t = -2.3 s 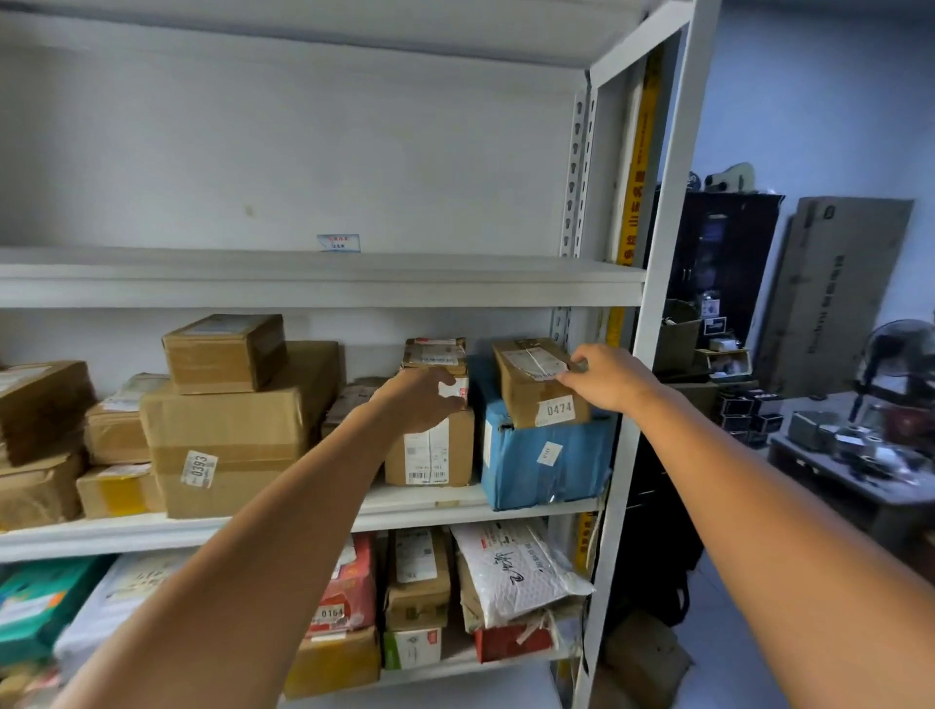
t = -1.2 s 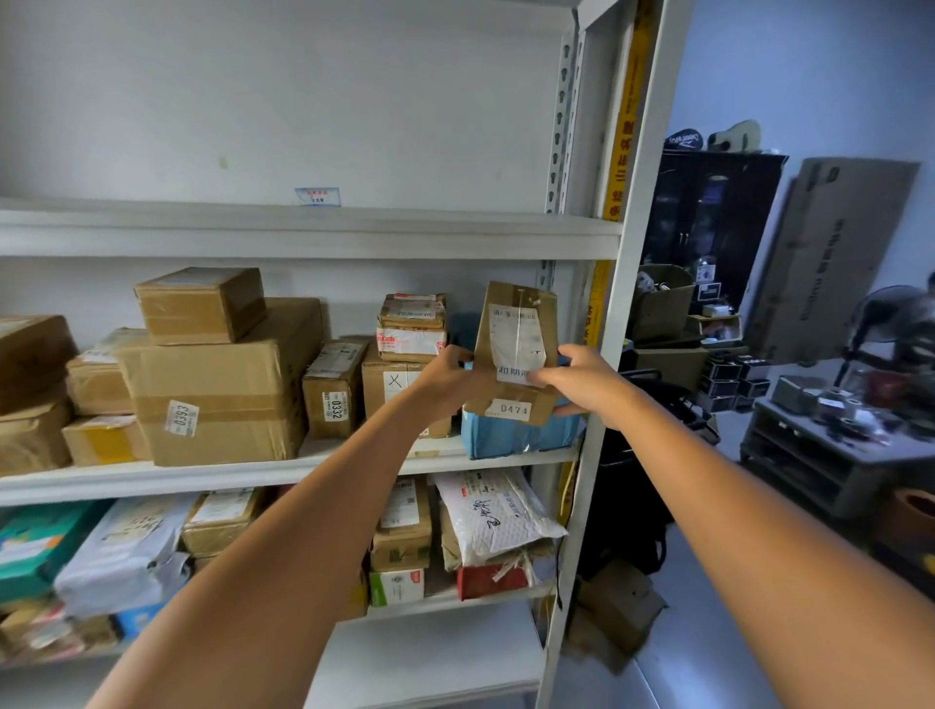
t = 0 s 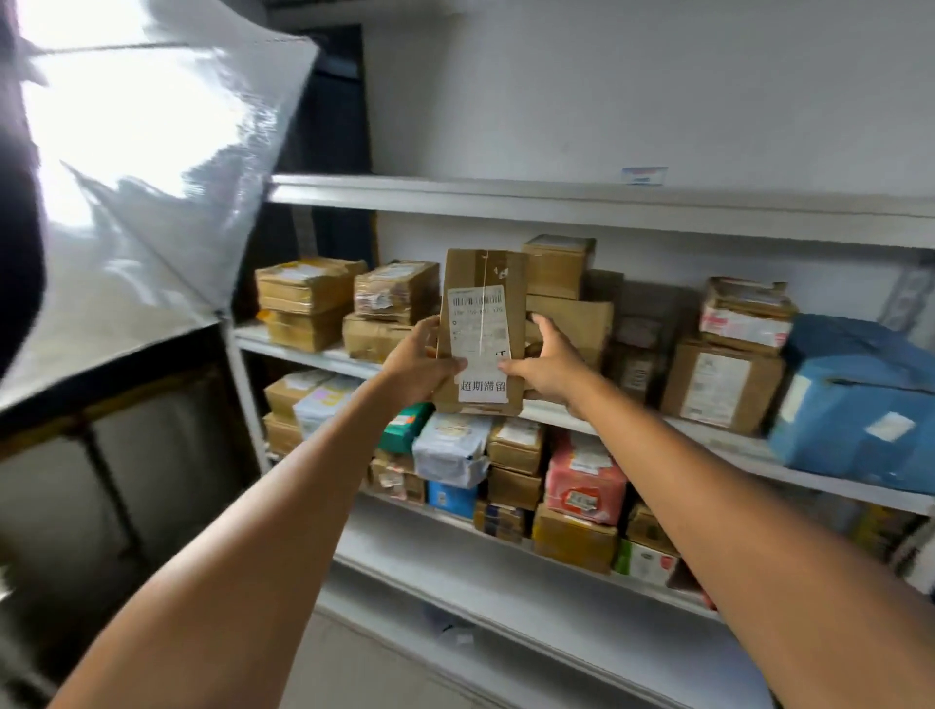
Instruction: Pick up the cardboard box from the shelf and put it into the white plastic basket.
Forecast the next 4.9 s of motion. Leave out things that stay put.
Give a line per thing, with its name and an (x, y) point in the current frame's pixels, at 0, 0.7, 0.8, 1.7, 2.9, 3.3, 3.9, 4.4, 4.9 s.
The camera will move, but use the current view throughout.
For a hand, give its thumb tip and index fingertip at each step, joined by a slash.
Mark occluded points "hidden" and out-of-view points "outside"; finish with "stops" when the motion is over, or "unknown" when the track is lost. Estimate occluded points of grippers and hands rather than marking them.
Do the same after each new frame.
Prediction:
flat brown cardboard box: (482, 330) (264, 358) (225, 376) outside hidden hidden hidden hidden hidden
left hand: (465, 368)/(447, 323) (264, 395)/(212, 355) (225, 422)/(160, 384) outside unknown
right hand: (499, 364)/(530, 312) (292, 385)/(292, 338) (259, 402)/(257, 350) outside unknown

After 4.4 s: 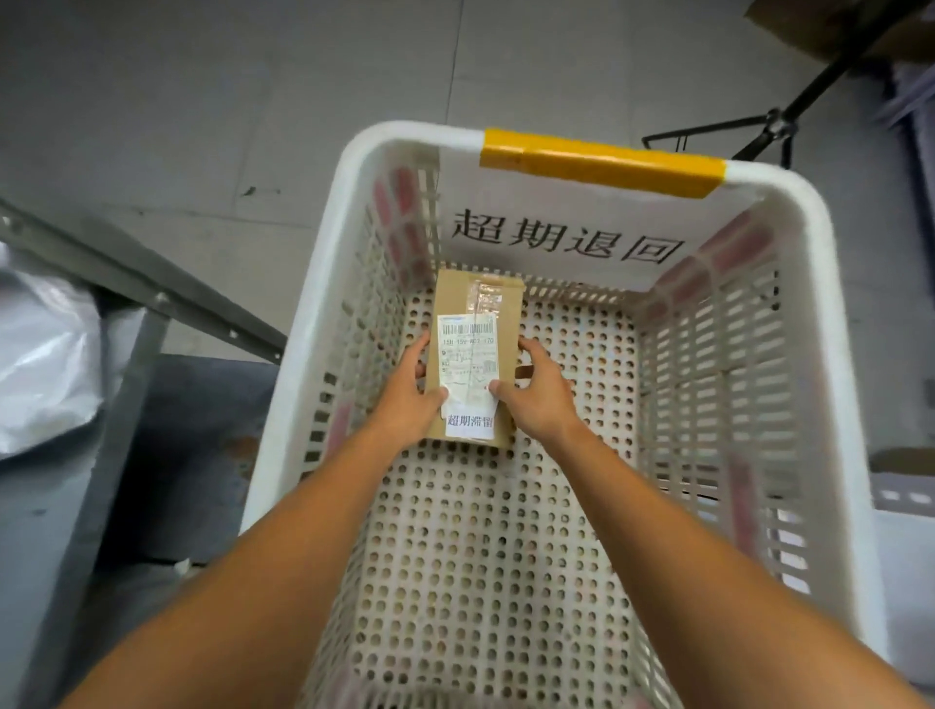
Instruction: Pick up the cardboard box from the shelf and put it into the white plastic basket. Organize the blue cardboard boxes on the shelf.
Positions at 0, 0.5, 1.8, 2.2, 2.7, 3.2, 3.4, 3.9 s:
flat brown cardboard box: (473, 357) (466, 351) (461, 393) (461, 393) hidden hidden hidden hidden

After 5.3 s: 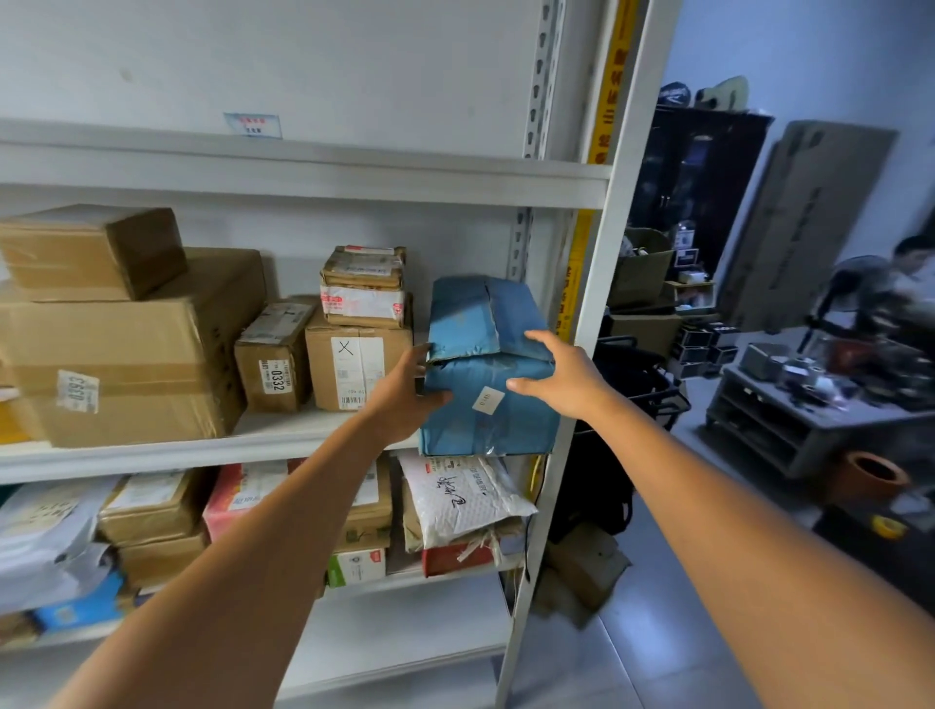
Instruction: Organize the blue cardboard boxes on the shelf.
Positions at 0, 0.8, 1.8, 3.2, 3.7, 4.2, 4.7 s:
blue cardboard box: (489, 368) (490, 381) (506, 398) (535, 387) (548, 379) (558, 377) (523, 373)
left hand: (446, 397)/(430, 344) (447, 419)/(424, 348) (452, 427)/(435, 348) (483, 416)/(449, 303) (498, 409)/(459, 294) (517, 412)/(471, 294) (462, 404)/(443, 311)
right hand: (505, 382)/(527, 332) (515, 419)/(553, 368) (552, 408)/(585, 351) (606, 411)/(622, 347) (621, 412)/(653, 335) (628, 410)/(658, 333) (580, 403)/(631, 321)

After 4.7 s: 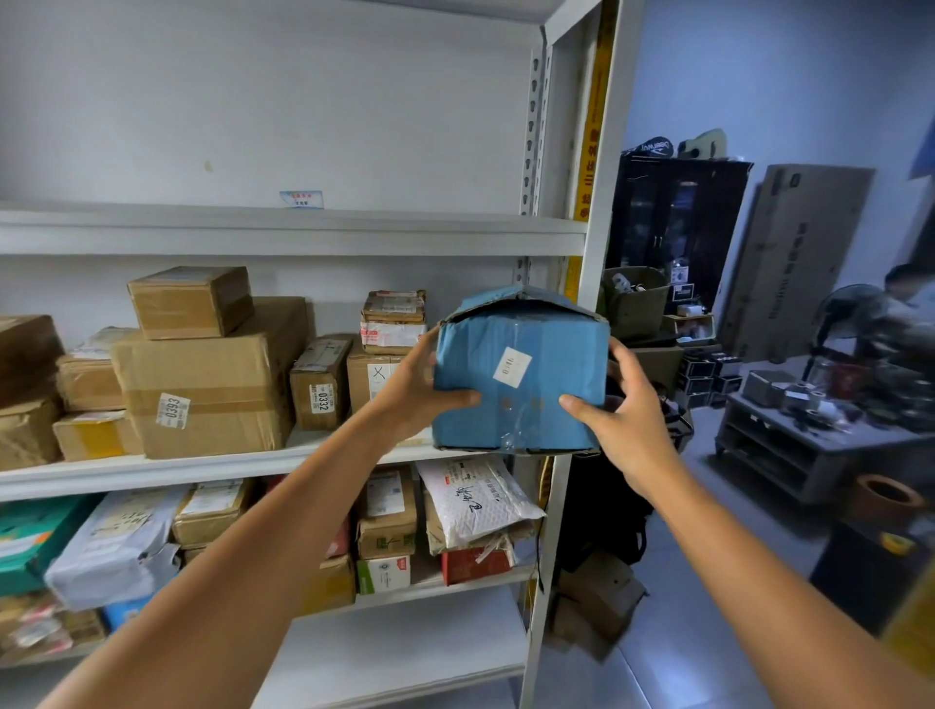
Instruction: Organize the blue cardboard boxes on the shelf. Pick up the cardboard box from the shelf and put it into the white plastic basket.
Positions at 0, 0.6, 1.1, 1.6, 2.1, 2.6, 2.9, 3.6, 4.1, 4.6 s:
blue cardboard box: (520, 373) (488, 373) (467, 369) (474, 385) (495, 379) (510, 364) (511, 367) (485, 365) stops
left hand: (477, 400)/(462, 334) (443, 399)/(435, 336) (415, 401)/(411, 335) (439, 410)/(427, 355) (462, 406)/(450, 355) (477, 399)/(461, 349) (478, 410)/(459, 358) (366, 394)/(364, 379) (356, 342)/(351, 338) (383, 325)/(368, 310)
right hand: (564, 396)/(598, 336) (526, 408)/(563, 352) (495, 415)/(530, 357) (516, 410)/(548, 363) (531, 405)/(556, 366) (537, 393)/(555, 361) (539, 403)/(559, 369) (499, 351)/(510, 335) (426, 315)/(437, 311) (404, 301)/(406, 312)

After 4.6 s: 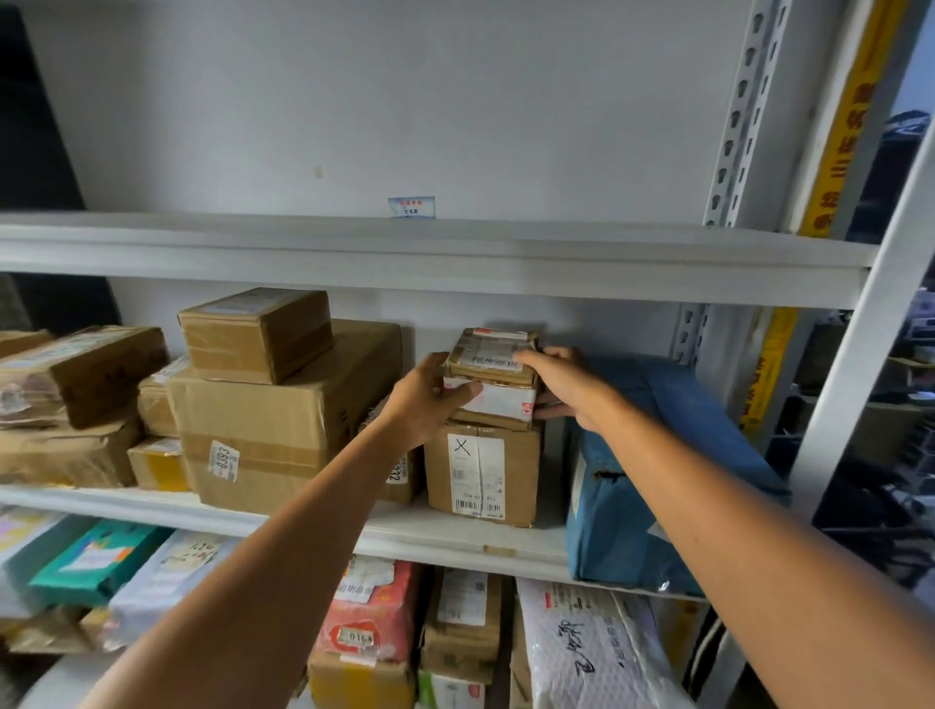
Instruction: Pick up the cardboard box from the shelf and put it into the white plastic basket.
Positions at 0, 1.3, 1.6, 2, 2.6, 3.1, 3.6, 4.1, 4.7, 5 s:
small box with red and white tape: (492, 376) outside outside hidden hidden hidden hidden hidden hidden hidden
left hand: (478, 387)/(462, 360) outside outside unknown
right hand: (512, 353)/(515, 366) outside outside unknown

